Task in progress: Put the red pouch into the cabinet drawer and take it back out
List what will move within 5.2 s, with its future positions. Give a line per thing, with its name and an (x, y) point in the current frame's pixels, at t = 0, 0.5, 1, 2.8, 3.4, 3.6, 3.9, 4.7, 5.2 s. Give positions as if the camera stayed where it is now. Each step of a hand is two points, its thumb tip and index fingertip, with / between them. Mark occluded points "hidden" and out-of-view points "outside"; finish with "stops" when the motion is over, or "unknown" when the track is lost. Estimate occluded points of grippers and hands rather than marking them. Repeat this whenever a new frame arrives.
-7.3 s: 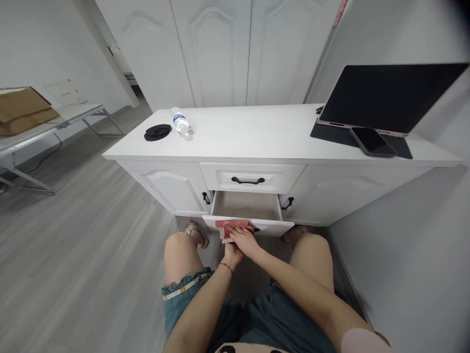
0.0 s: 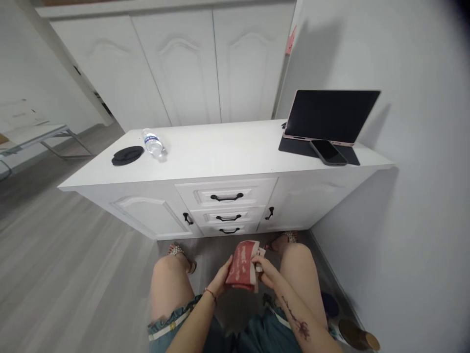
red cloth pouch with white lettering: (245, 266) (239, 281) (252, 267) (290, 225) (194, 225) (194, 219) (206, 223) (215, 194) (237, 194)
white drawer with black handle: (227, 193) (227, 193) (227, 193) (229, 231) (230, 246) (230, 246) (231, 250) (232, 256) (231, 254)
left hand: (235, 256)/(240, 261) (231, 274)/(230, 267) (230, 239)/(224, 232) (223, 232)/(226, 236) (222, 247)/(227, 253) (222, 247)/(226, 254) (222, 251)/(226, 256) (222, 257)/(227, 262) (222, 257)/(228, 260)
right hand: (263, 254)/(257, 250) (249, 274)/(243, 271) (253, 270)/(250, 264) (297, 209)/(293, 205) (201, 221)/(197, 226) (196, 225)/(194, 229) (212, 237)/(206, 239) (215, 199)/(211, 201) (237, 198)/(232, 199)

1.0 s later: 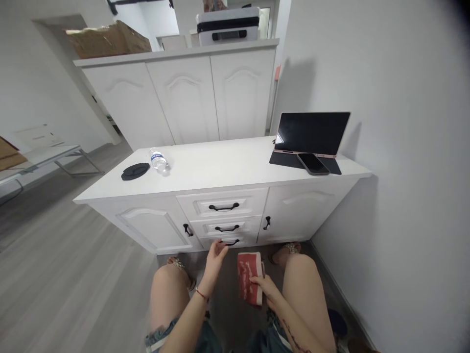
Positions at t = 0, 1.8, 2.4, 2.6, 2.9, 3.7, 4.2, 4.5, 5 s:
red cloth pouch with white lettering: (250, 277) (277, 228) (193, 233) (193, 227) (205, 232) (214, 204) (234, 204) (240, 209) (247, 234)
white drawer with black handle: (224, 204) (226, 238) (226, 252) (226, 253) (228, 256) (229, 262) stops
left hand: (227, 246)/(222, 240) (220, 239)/(223, 242) (218, 252)/(223, 259) (219, 252)/(223, 259) (219, 256)/(223, 262) (219, 262)/(224, 269) stops
right hand: (251, 279)/(249, 274) (282, 213)/(280, 210) (200, 229)/(196, 234) (195, 232)/(194, 236) (211, 245)/(205, 247) (214, 209)/(210, 211) (235, 208)/(230, 209) (243, 220)/(241, 219) (250, 246)/(247, 248)

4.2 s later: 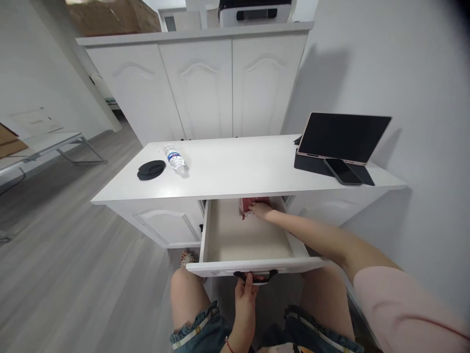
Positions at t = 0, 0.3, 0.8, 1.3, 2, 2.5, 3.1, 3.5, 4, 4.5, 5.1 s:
red cloth pouch with white lettering: (253, 207) (260, 213) (271, 241) (247, 244) (247, 212) (255, 219) (295, 234) (256, 238) hidden hidden (277, 247)
white drawer with black handle: (256, 270) (256, 270) (255, 269) (256, 269) (256, 270) (254, 262) (252, 244) stops
left hand: (250, 273)/(253, 276) (250, 274)/(253, 278) (250, 274)/(252, 277) (250, 273)/(253, 276) (250, 274)/(254, 279) (249, 264)/(254, 268) (248, 247)/(250, 251) (250, 251)/(248, 246) (241, 252)/(247, 249) unknown
right hand: (254, 211)/(249, 212) (264, 225)/(260, 223) (275, 254)/(272, 256) (249, 261)/(241, 261) (243, 217)/(238, 217) (258, 216)/(251, 210) (302, 251)/(289, 239) (253, 257)/(242, 247) unknown

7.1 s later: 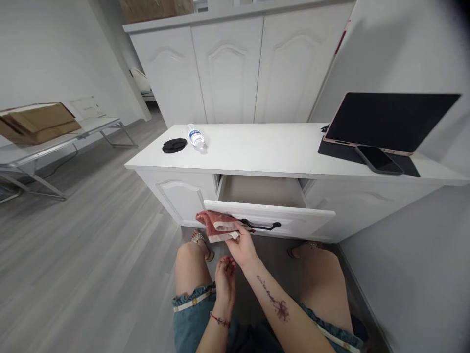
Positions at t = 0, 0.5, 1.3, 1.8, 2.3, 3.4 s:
red cloth pouch with white lettering: (222, 226) (249, 216) (292, 227) (290, 238) (281, 255) (268, 262)
white drawer with black handle: (262, 221) (262, 221) (262, 219) (261, 217) (260, 202) (257, 189)
left hand: (228, 259)/(226, 259) (237, 245)/(235, 244) (255, 225)/(251, 228) (257, 220)/(252, 225) (257, 204)/(251, 209) (253, 235)/(252, 240)
right hand: (234, 222)/(232, 218) (268, 224)/(261, 211) (311, 233)/(305, 220) (309, 240)/(307, 233) (284, 250)/(284, 249) (272, 259)/(271, 254)

